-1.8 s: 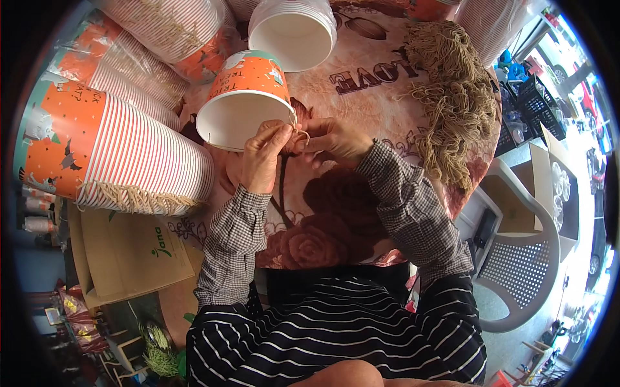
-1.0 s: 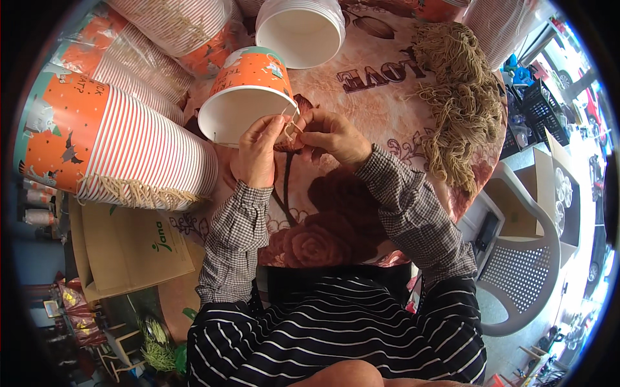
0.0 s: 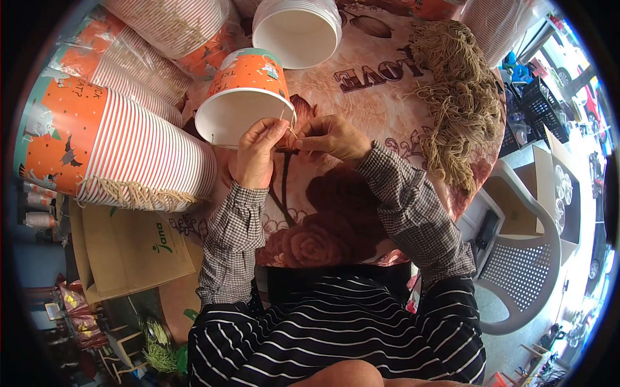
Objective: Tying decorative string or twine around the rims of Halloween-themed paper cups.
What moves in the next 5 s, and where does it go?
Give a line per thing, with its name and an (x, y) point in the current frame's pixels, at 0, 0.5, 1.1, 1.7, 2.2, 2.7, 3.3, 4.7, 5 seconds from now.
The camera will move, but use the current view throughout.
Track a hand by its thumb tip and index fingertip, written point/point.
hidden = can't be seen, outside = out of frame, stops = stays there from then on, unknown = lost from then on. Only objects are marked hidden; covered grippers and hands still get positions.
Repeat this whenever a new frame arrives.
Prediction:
piece of tan twine: (290, 128) (290, 127) (297, 133) (295, 136) (300, 143) (302, 146) (306, 144) (294, 124) (297, 125)
left hand: (283, 123)/(286, 122) (280, 123)/(283, 121) (291, 132)/(293, 130) (292, 128)/(298, 132) (299, 135)/(303, 132) (300, 135)/(304, 135) (300, 139)/(306, 140) (283, 128)/(288, 127) (286, 130)/(291, 127)
right hand: (299, 143)/(299, 143) (299, 142)/(300, 143) (304, 138)/(302, 137) (302, 125)/(299, 130) (299, 126)/(300, 129) (300, 126)/(302, 128) (300, 128)/(303, 128) (296, 139)/(291, 132) (293, 139)/(289, 134)

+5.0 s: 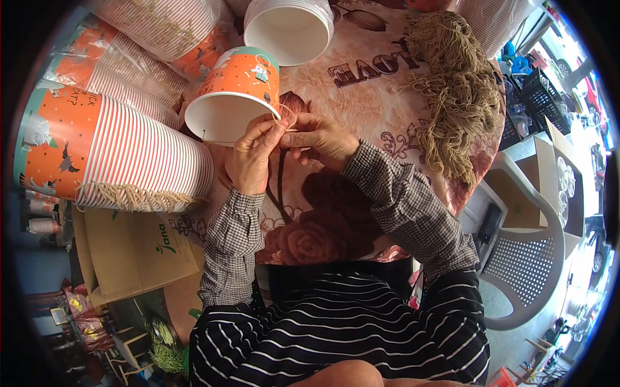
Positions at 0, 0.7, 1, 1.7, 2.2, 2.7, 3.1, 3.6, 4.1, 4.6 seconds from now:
piece of tan twine: (290, 122) (280, 130) (281, 125) (279, 126) (280, 127) (279, 125) (277, 125) (276, 133) (282, 136) (284, 131)
left hand: (278, 127)/(284, 124) (272, 128)/(277, 127) (277, 130)/(280, 128) (281, 131)/(282, 130) (278, 128)/(279, 130) (279, 130)/(279, 131) (265, 125)/(268, 124) (261, 123)/(266, 122) (273, 128)/(281, 128) (285, 133)/(291, 134)
right hand: (285, 137)/(282, 132) (292, 128)/(291, 128) (290, 119)/(289, 133) (288, 126)/(289, 134) (290, 124)/(290, 131) (288, 127)/(292, 132) (288, 132)/(291, 135) (286, 146)/(287, 145) (289, 140)/(286, 139) (289, 126)/(289, 132)

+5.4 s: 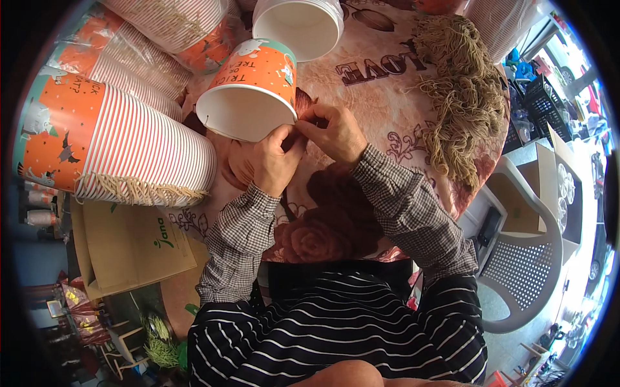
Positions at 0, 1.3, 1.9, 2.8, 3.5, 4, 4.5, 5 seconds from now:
piece of tan twine: (294, 127) (291, 123) (298, 125) (300, 119) (301, 122) (278, 141) (250, 137) (247, 139)
left hand: (305, 136)/(298, 133) (284, 125)/(295, 117) (292, 132)/(296, 129) (306, 134)/(304, 138) (310, 141)/(311, 145) (322, 163)/(319, 161) (298, 131)/(290, 116) (296, 132)/(292, 128)
right hand: (301, 125)/(305, 124) (301, 138)/(296, 133) (299, 146)/(300, 149) (304, 127)/(303, 127) (304, 128)/(307, 129) (320, 107)/(321, 111) (317, 114)/(317, 116) (303, 128)/(304, 129)

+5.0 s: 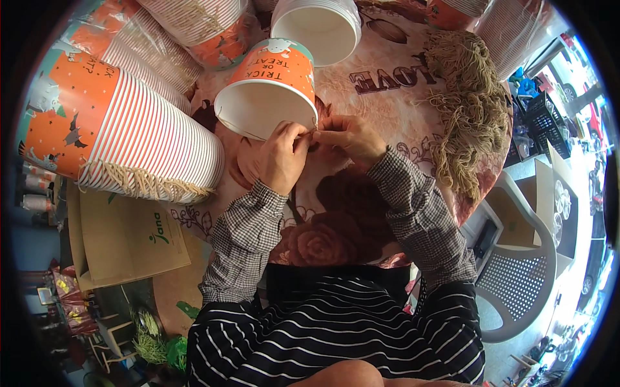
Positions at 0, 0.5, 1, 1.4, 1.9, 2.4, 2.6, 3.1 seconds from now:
orange Halloween paper bucket: (267, 90) (265, 90) (270, 90) (282, 85) (300, 89) (314, 84) (315, 82) (309, 81)
piece of tan twine: (260, 138) (311, 132) (284, 146) (312, 142) (325, 166) (327, 155) (326, 152) (356, 79)
left hand: (309, 136)/(305, 131) (318, 143)/(313, 139) (325, 149)/(323, 145) (342, 155)/(335, 152) (278, 119)/(258, 125) (289, 128)/(280, 135) (283, 126)/(279, 129) (258, 113)/(263, 110)
right hand: (317, 132)/(317, 133) (316, 131)/(316, 132) (319, 127)/(321, 128) (336, 106)/(337, 108) (360, 89)/(359, 93) (372, 83)/(372, 84) (375, 84)/(373, 81) (365, 92)/(362, 86)

